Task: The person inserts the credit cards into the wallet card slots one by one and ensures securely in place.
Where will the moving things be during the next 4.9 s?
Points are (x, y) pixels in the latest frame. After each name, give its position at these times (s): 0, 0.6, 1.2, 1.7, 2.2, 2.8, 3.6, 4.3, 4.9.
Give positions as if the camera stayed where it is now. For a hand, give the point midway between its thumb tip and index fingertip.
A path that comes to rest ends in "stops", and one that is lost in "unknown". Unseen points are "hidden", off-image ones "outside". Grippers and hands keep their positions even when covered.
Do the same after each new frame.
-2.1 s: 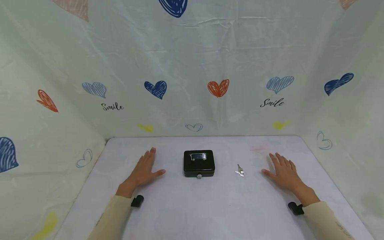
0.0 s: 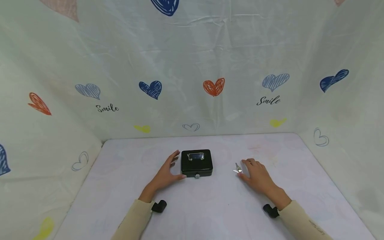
small silver keys on a ring: (238, 169) (238, 169) (238, 168) (235, 169) (228, 173) (213, 181) (206, 184) (203, 180) (201, 179)
right hand: (240, 169) (240, 172) (239, 171) (237, 172) (229, 175) (214, 184) (207, 186) (203, 184) (202, 185)

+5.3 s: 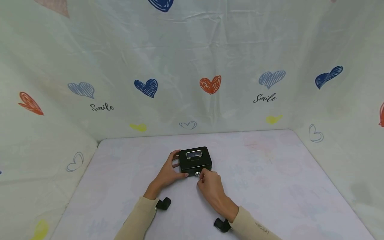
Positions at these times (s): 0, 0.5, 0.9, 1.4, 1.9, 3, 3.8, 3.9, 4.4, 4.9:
right hand: (200, 182) (199, 181) (199, 178) (199, 177) (197, 174) (197, 177) stops

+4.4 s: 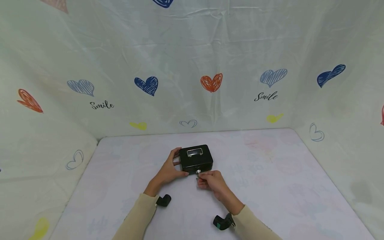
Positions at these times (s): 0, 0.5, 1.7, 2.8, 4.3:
right hand: (197, 179) (196, 179) (196, 181) (195, 179) (206, 160)

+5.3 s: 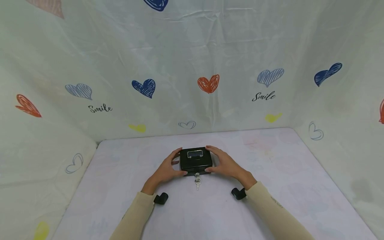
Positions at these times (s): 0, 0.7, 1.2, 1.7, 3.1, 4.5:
left hand: (183, 162) (183, 157) (182, 152) (181, 149) (178, 142) (177, 144)
right hand: (204, 160) (204, 156) (204, 152) (204, 148) (206, 138) (207, 138)

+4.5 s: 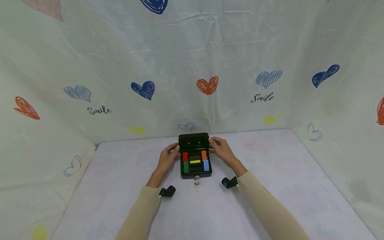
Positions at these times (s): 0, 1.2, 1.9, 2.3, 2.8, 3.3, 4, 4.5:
left hand: (176, 146) (178, 164) (181, 165) stops
right hand: (206, 140) (211, 150) (211, 157) (210, 159) (207, 161) (205, 162) (204, 164) (204, 165)

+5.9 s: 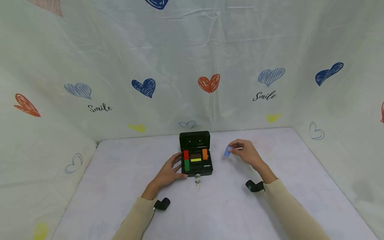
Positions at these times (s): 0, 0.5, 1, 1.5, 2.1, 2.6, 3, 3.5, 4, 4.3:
right hand: (227, 149) (231, 148) (231, 149) (231, 148) (226, 149) (216, 154) (209, 156) (204, 154) stops

